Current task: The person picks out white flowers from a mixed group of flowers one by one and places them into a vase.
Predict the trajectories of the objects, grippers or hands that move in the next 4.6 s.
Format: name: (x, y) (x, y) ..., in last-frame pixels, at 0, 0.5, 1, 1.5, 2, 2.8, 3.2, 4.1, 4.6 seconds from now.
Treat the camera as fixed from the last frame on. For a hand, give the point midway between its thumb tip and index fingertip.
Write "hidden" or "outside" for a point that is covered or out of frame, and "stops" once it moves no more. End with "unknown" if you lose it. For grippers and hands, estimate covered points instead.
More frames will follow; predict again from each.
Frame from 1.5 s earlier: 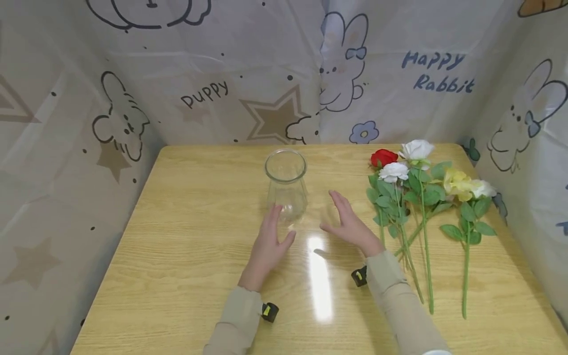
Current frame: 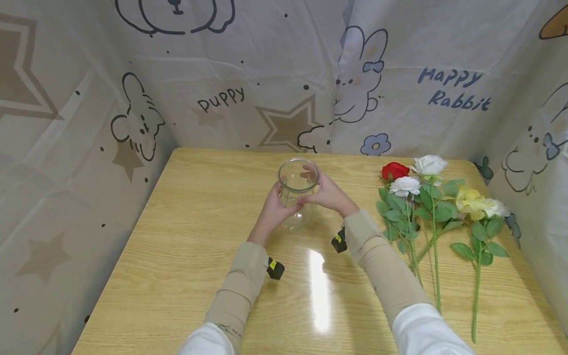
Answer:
clear glass vase: (297, 193) (307, 197) (323, 206) (331, 211) stops
white ruffled flower spray with bud: (407, 215) (407, 215) (407, 215) (407, 215) (407, 215) (407, 215) (411, 216) (415, 211) (414, 204)
left hand: (290, 188) (300, 193) (313, 199) (323, 204) stops
right hand: (294, 182) (304, 186) (319, 194) (327, 199) (337, 202) (402, 220) (402, 239) stops

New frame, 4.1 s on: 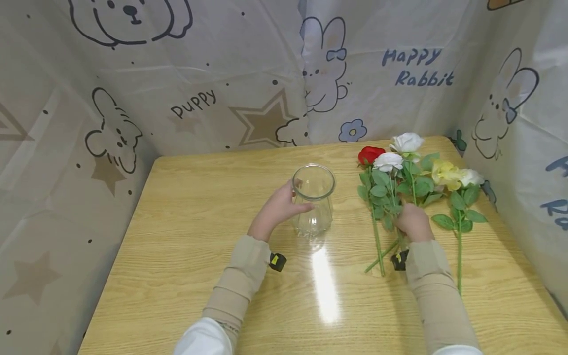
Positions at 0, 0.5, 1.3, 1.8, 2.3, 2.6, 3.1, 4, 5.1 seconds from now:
white ruffled flower spray with bud: (392, 191) (389, 184) (398, 156) (394, 139) (391, 126) (389, 127) (382, 104) (343, 81) (336, 77)
right hand: (388, 220) (384, 217) (386, 192) (378, 177) (377, 170) (376, 169) (368, 152) (332, 130) (327, 124)

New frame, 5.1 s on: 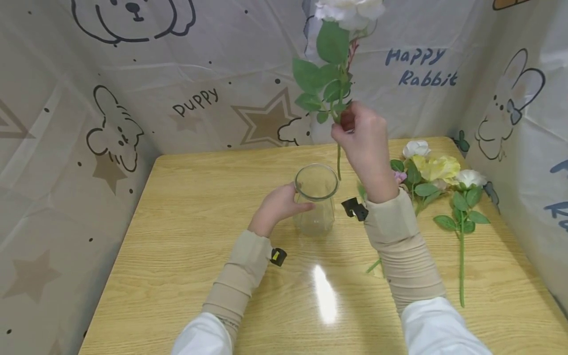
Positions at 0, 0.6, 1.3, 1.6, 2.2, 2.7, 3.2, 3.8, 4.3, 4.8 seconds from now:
white ruffled flower spray with bud: (341, 77) (338, 79) (321, 122) (314, 136) (307, 147) (315, 146) stops
right hand: (331, 124) (327, 126) (313, 164) (310, 175) (316, 170) (337, 169) (358, 175) (371, 182) (395, 197) (404, 217)

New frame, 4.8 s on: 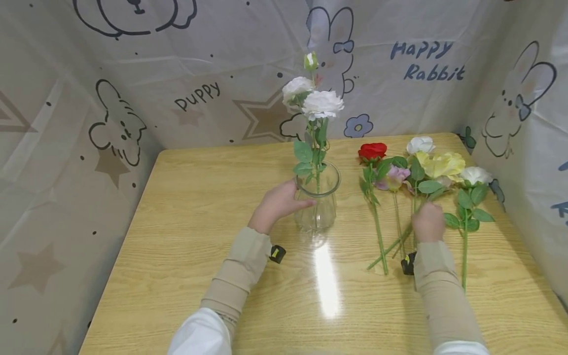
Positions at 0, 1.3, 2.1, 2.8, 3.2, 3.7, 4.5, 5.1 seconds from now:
long-stemmed white rose: (415, 193) (416, 183) (410, 144) (389, 115) (373, 93) (358, 73) (348, 75) (332, 130)
right hand: (407, 215) (405, 212) (399, 172) (381, 147) (363, 133) (347, 118) (332, 123) (321, 168)

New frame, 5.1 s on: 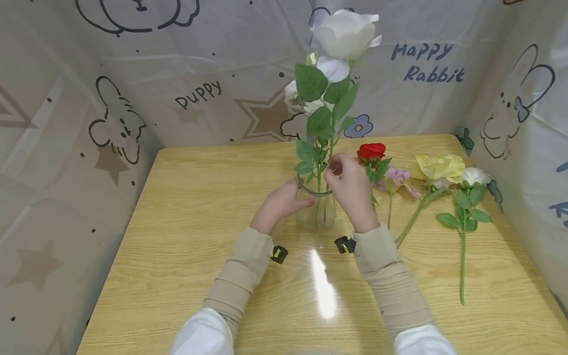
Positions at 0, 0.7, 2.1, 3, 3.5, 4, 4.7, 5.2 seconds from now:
cream-white leafy rose: (464, 219) (464, 219) (464, 219) (464, 219) (462, 218) (462, 200) (460, 168) (437, 145)
right hand: (322, 167) (344, 167) (413, 185) (442, 214) (449, 238) unknown

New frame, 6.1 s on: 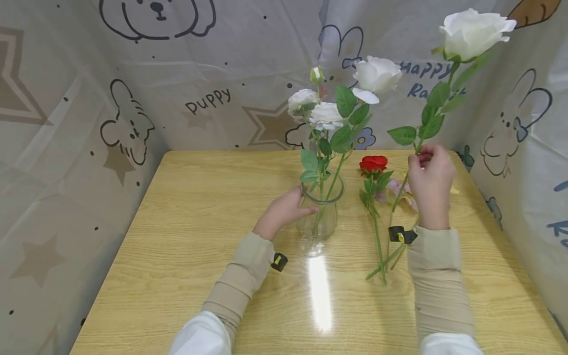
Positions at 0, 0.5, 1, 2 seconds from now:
cream-white leafy rose: (426, 126) (403, 105) (377, 103) (328, 144)
right hand: (406, 154) (383, 137) (358, 132) (317, 169)

